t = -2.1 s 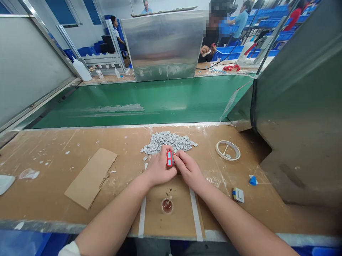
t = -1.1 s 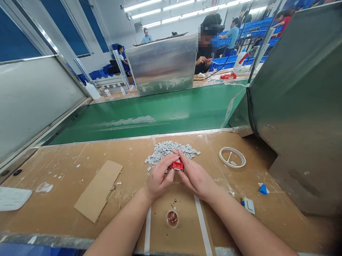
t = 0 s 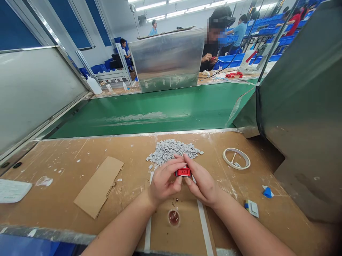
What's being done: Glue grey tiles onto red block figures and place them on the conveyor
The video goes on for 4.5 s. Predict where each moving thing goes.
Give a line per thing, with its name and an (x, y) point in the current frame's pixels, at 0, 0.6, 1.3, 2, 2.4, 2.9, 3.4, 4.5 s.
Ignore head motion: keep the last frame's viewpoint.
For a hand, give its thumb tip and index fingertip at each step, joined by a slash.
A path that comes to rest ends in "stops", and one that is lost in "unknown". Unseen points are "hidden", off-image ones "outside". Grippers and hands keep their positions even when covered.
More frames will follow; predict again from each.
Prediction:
red block figure body: (183, 172) (182, 173) (188, 169) (185, 161) (167, 157) (177, 167) (178, 172) (178, 172)
thin wooden glue stick: (175, 215) (175, 215) (175, 215) (175, 215) (175, 215) (180, 197) (184, 180) (178, 213)
left hand: (181, 177)/(186, 165) (183, 177)/(185, 169) (184, 174)/(183, 171) (184, 168)/(182, 154) (169, 153)/(171, 151) (186, 177)/(183, 165) (184, 183)/(185, 173) (184, 181)/(184, 172)
right hand: (185, 178)/(184, 155) (186, 179)/(184, 157) (187, 176)/(181, 163) (186, 165)/(184, 157) (178, 187)/(181, 178) (172, 212)/(185, 220) (189, 172)/(204, 185) (180, 201)/(197, 205)

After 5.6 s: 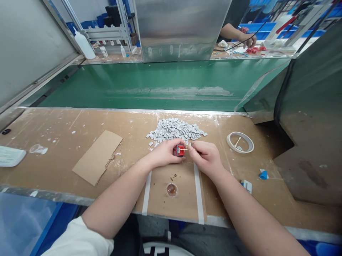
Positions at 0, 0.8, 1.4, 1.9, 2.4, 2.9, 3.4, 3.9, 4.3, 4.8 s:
grey, yellow and blue figure head: (246, 186) (246, 186) (246, 186) (246, 186) (246, 186) (246, 186) (246, 186) (246, 186) (233, 178) (216, 167)
thin wooden glue stick: (185, 149) (187, 146) (187, 147) (186, 149) (183, 152) (183, 150) (187, 150) (171, 188) stops
right hand: (189, 147)/(203, 157) (193, 144)/(207, 156) (192, 145)/(207, 157) (190, 146)/(204, 157) (187, 151)/(202, 161) (187, 150)/(202, 161) (193, 147)/(207, 156) (168, 189)/(185, 192) (234, 175)/(242, 175) (209, 168)/(210, 160)

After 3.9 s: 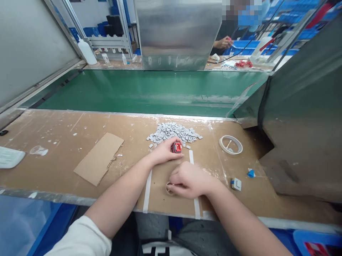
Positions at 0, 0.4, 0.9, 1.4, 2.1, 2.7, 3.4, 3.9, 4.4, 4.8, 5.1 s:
red block figure body: (176, 147) (178, 147) (177, 148) (177, 147) (178, 146) (177, 149) (185, 158) (186, 169) (191, 175) (192, 179) (193, 178)
grey, yellow and blue figure head: (236, 184) (223, 175) (209, 165) (196, 148) (183, 143) (177, 145) (184, 151) (185, 160) (190, 165) stops
left hand: (183, 156)/(181, 147) (182, 156)/(182, 147) (182, 157)/(183, 148) (183, 156)/(182, 146) (181, 154)/(181, 138) (180, 153)/(178, 136) (186, 161)/(181, 151) (190, 181)/(176, 162) (195, 189)/(178, 170) (199, 191)/(178, 173) (200, 191)/(181, 170)
right hand: (167, 186)/(182, 189) (225, 173)/(232, 173) (203, 167)/(204, 159) (197, 145)/(196, 139) (184, 141)/(182, 133) (179, 145)/(176, 141) (189, 150)/(180, 136) (184, 183)/(186, 163) (194, 185)/(192, 173) stops

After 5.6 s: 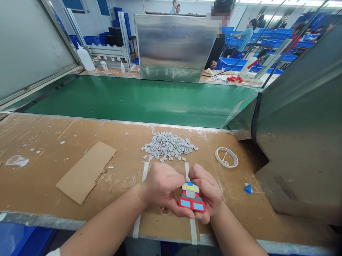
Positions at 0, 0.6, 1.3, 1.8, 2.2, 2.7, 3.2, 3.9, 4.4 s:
red block figure body: (192, 203) (188, 186) (188, 192) (187, 192) (187, 192) (187, 193) (187, 193) (186, 194) (175, 148)
grey, yellow and blue figure head: (191, 189) (186, 177) (187, 181) (186, 181) (187, 181) (186, 182) (186, 182) (186, 182) (174, 139)
left hand: (202, 219)/(176, 194) (190, 202)/(170, 183) (191, 210)/(169, 185) (190, 208)/(169, 185) (190, 208)/(169, 186) (189, 210)/(169, 186) (191, 210)/(169, 185) (191, 207)/(172, 184) (171, 152)/(162, 135)
right hand: (195, 215)/(191, 196) (191, 197)/(188, 188) (191, 205)/(191, 191) (190, 205)/(189, 190) (190, 205)/(188, 191) (190, 206)/(190, 192) (189, 205)/(188, 192) (187, 204)/(189, 189) (173, 150)/(173, 146)

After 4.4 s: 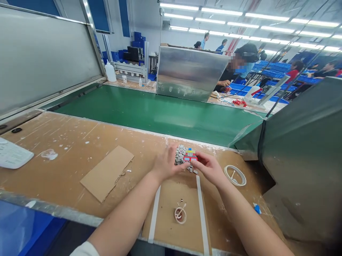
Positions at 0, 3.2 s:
red block figure body: (190, 159) (248, 127)
grey, yellow and blue figure head: (190, 151) (254, 127)
right hand: (190, 161)/(188, 157) outside

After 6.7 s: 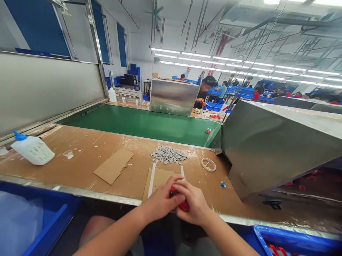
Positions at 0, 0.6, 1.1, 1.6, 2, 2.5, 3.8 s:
thin wooden glue stick: (168, 183) (168, 183) (168, 186) (169, 185) (170, 184) (172, 182) (172, 168)
red block figure body: (174, 192) (160, 156) (160, 162) (160, 160) (162, 164) (164, 166) (165, 168)
left hand: (184, 198)/(184, 181) (165, 156)/(163, 155) (166, 166)/(163, 161) (165, 162)/(164, 159) (170, 170)/(167, 161) (170, 174)/(168, 165) (169, 175)/(169, 166)
right hand: (178, 201)/(173, 187) (190, 171)/(191, 166) (167, 179)/(175, 184) (168, 182)/(175, 187) (169, 182)/(176, 187) (172, 178)/(180, 184) (175, 165)/(181, 174)

